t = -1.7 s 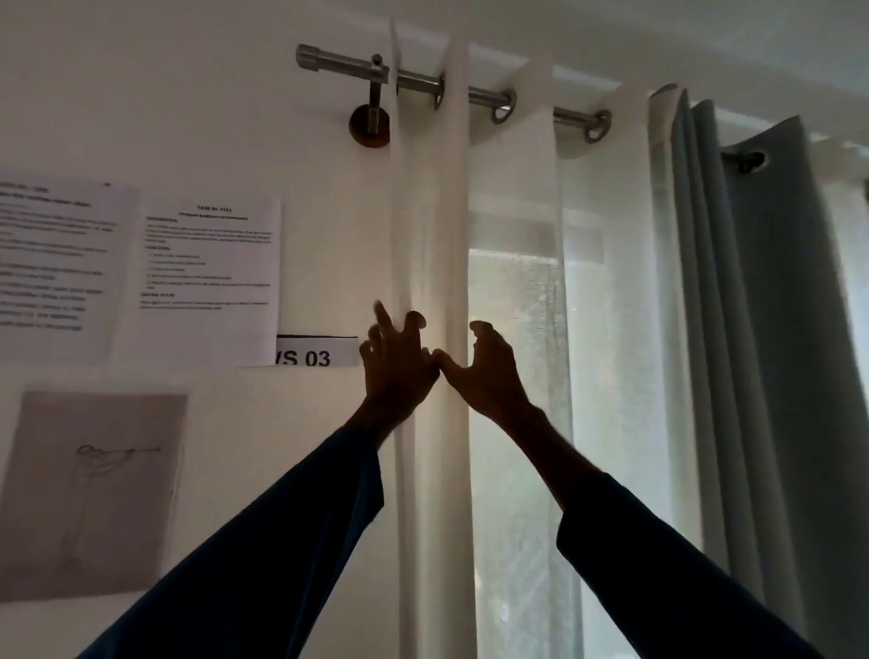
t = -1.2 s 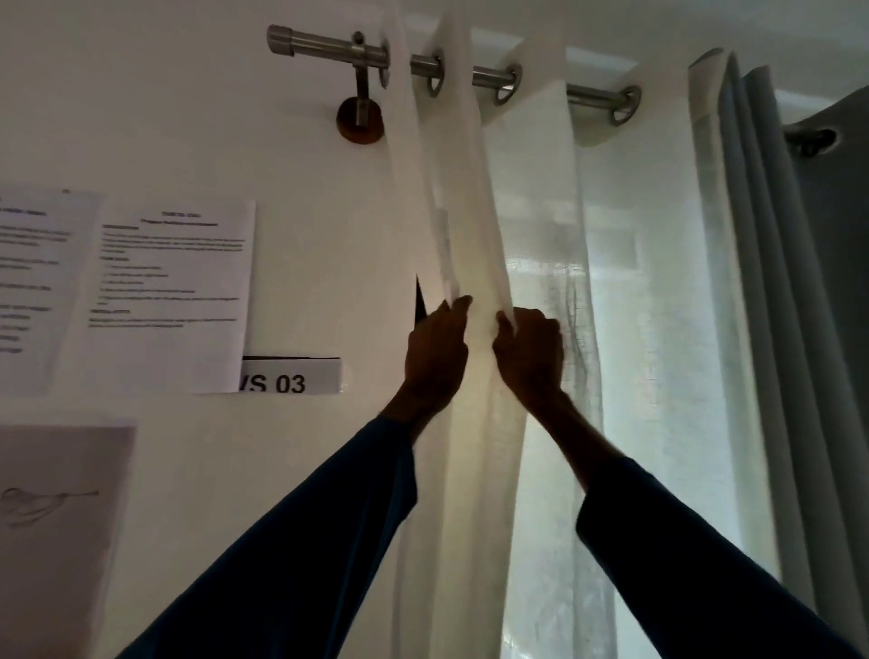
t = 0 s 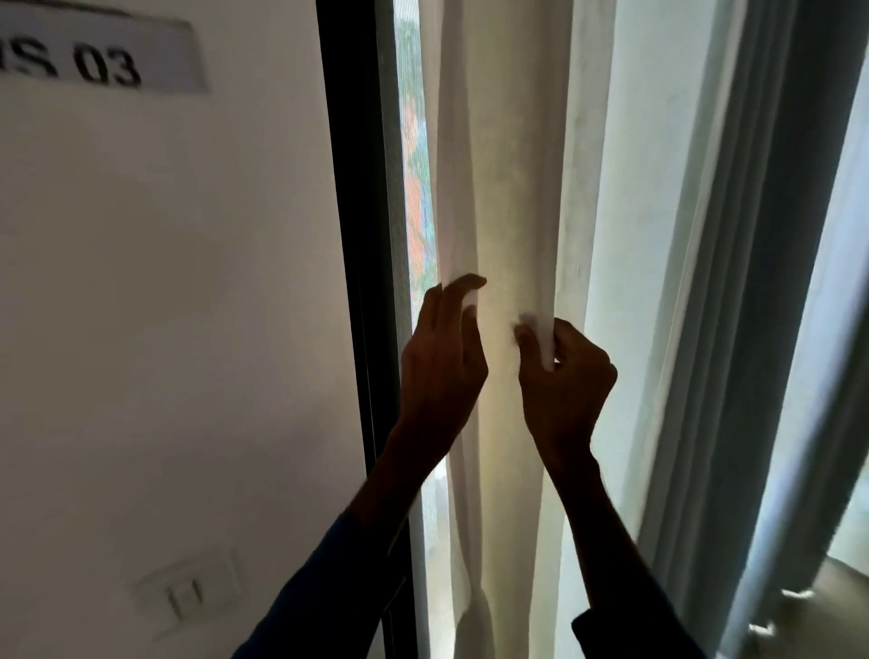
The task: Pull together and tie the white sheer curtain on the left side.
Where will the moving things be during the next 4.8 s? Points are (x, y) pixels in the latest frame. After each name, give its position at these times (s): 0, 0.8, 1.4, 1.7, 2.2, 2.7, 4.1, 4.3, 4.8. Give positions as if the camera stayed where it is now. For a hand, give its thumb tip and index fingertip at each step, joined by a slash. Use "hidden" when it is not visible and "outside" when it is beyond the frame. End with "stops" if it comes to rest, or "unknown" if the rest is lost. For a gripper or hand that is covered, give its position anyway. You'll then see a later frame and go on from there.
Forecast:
white sheer curtain: (536, 299) (523, 389) (521, 389) (519, 295) (537, 87) (538, 65) (552, 2) outside (560, 34)
left hand: (470, 309)/(471, 284) (484, 437)/(472, 416) (478, 451)/(472, 432) (471, 276)/(455, 254) outside outside outside outside/(468, 10) outside
right hand: (523, 320)/(527, 324) (507, 438)/(512, 430) (492, 456)/(496, 442) (495, 287)/(507, 276) outside outside outside (496, 24)/outside outside

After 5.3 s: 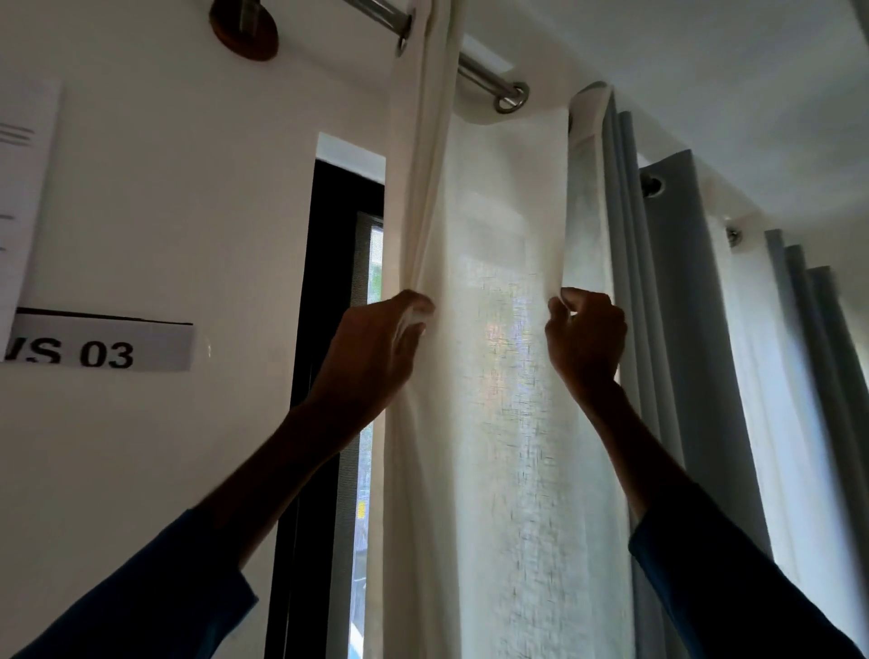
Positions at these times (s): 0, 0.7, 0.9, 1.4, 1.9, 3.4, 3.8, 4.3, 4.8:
white sheer curtain: (489, 340) (461, 333) (466, 351) (458, 355) (446, 371) (425, 400) (419, 496) outside outside
left hand: (423, 318)/(429, 297) (399, 316)/(415, 303) (441, 310)/(455, 314) (451, 290)/(441, 301) (444, 321)/(432, 312) (386, 378)/(399, 337) (411, 461)/(415, 419) (426, 631)/(377, 571) outside
right hand: (561, 302)/(559, 329) (507, 307)/(514, 326) (462, 319)/(460, 315) (493, 343)/(475, 328) (439, 371)/(432, 362) (485, 395)/(468, 406) (438, 484)/(444, 471) outside outside

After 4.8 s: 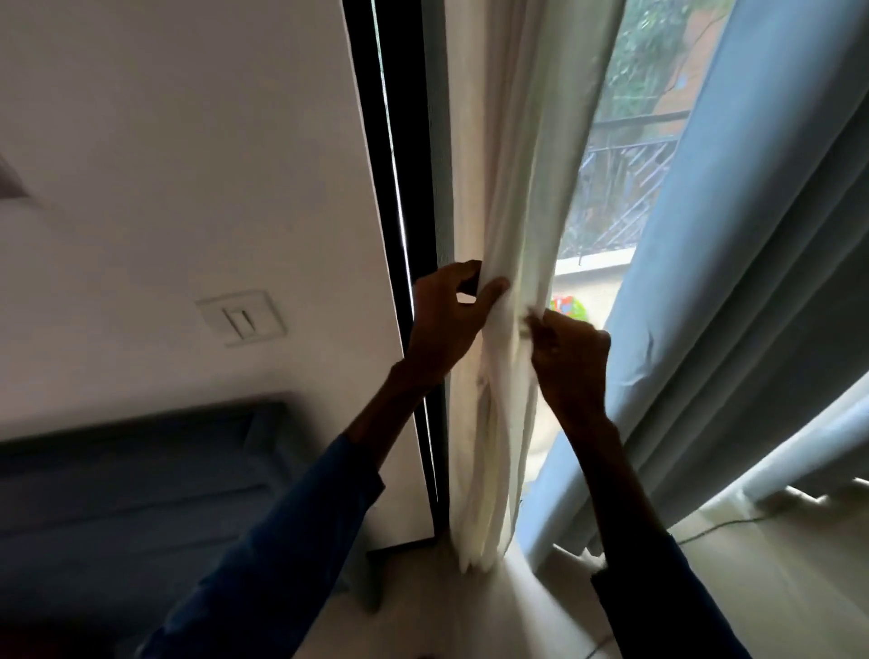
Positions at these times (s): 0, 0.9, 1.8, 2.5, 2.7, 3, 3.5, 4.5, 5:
white sheer curtain: (513, 272) (503, 259) (494, 282) (506, 293) (515, 292) (499, 296) (490, 298) (510, 312) (502, 321)
left hand: (504, 279)/(493, 272) (526, 309)/(511, 297) (476, 335)/(458, 325) (488, 344)/(480, 351) (483, 363)/(473, 350) (483, 373)/(459, 347) (476, 347)/(467, 349) (465, 357)/(441, 367) (504, 372)/(486, 392)
right hand: (536, 320)/(533, 336) (520, 311)/(520, 340) (507, 339)/(506, 358) (513, 358)/(528, 391) (534, 365)/(530, 381) (497, 380)/(498, 350) (522, 377)/(516, 344) (529, 376)/(553, 408) (496, 418)/(503, 381)

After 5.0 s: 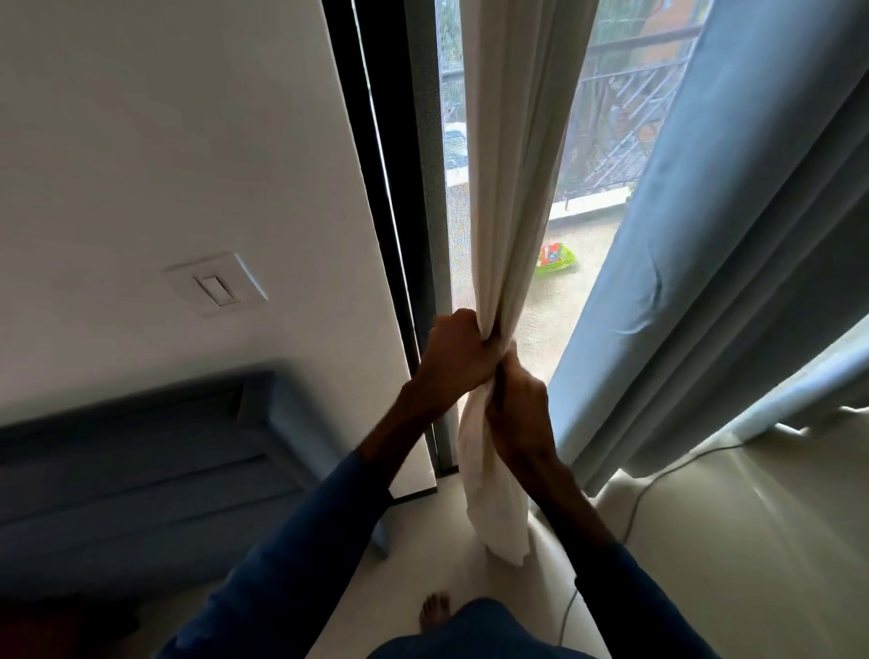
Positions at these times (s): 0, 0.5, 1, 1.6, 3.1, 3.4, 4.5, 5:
white sheer curtain: (502, 272) (493, 266) (481, 269) (486, 272) (487, 271) (482, 270) (468, 282) (496, 278)
left hand: (509, 326)/(489, 348) (495, 333)/(487, 332) (478, 329)/(475, 327) (486, 330)/(474, 327) (496, 342)/(466, 337) (495, 320)/(471, 343) (480, 351)/(458, 352) (499, 393)/(489, 346)
right hand: (501, 374)/(506, 335) (493, 378)/(489, 360) (483, 382)/(484, 378) (529, 365)/(526, 365) (509, 357)/(492, 356) (496, 361)/(507, 356) (529, 380)/(507, 365) (494, 357)/(495, 360)

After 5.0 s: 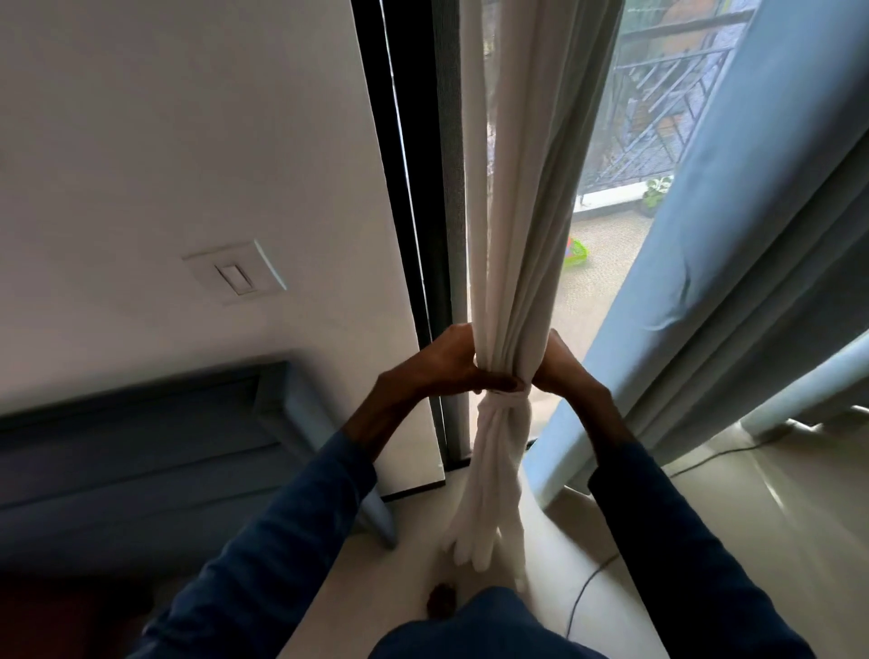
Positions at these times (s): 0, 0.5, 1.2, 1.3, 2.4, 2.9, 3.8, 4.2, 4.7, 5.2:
white sheer curtain: (516, 272) (514, 270) (495, 276) (489, 278) (501, 279) (502, 278) (495, 282) (499, 279) stops
left hand: (519, 388)/(508, 341) (518, 379)/(506, 343) (507, 327)/(496, 337) (501, 330)/(489, 353) (507, 351)/(495, 365) (510, 365)/(500, 346) (500, 363)/(486, 357) (512, 356)/(500, 359) (505, 364)/(501, 370) (503, 356)/(501, 371)
right hand: (511, 352)/(513, 355) (513, 355)/(517, 354) (486, 388)/(500, 369) (509, 379)/(510, 371) (537, 381)/(532, 375) (514, 368)/(514, 354) (531, 365)/(529, 366) (535, 362)/(536, 352) (517, 367)/(513, 356) (521, 376)/(512, 359)

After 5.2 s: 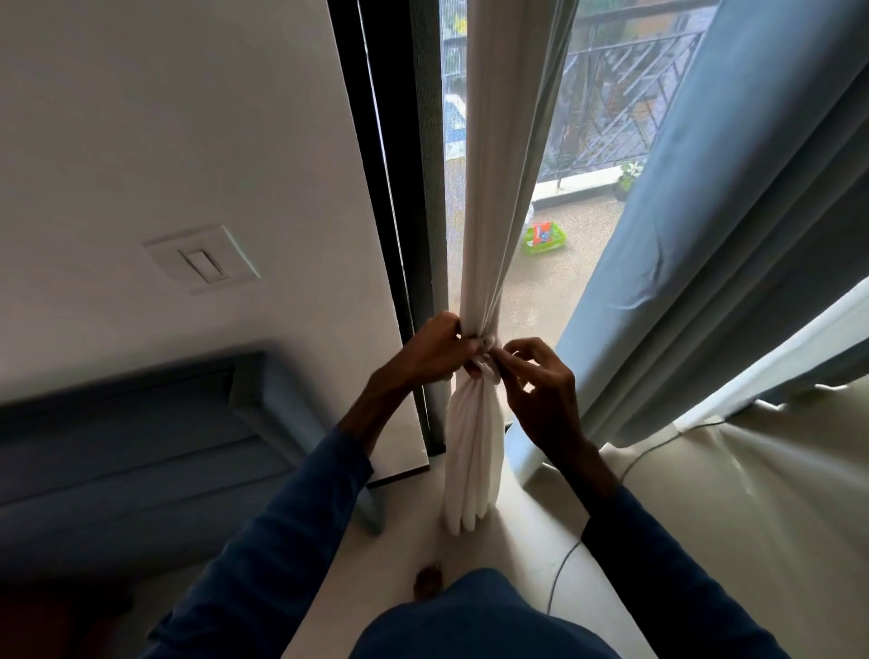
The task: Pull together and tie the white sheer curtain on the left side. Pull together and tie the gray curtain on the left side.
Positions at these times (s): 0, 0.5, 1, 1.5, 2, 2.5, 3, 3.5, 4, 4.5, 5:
white sheer curtain: (485, 265) (489, 270) (480, 263) (477, 257) (483, 257) (481, 250) (503, 193) stops
left hand: (487, 341)/(485, 356) (480, 338)/(487, 352) (473, 322)/(471, 345) (470, 321)/(469, 343) (473, 319)/(478, 342) (487, 295)/(468, 342) (602, 238)/(584, 257) outside/(824, 36) unknown
right hand: (504, 361)/(495, 344) (496, 383)/(489, 362) (488, 354)/(503, 344) (490, 356)/(485, 343) (499, 369)/(502, 360) (518, 351)/(524, 342) (618, 292)/(625, 282) outside outside unknown

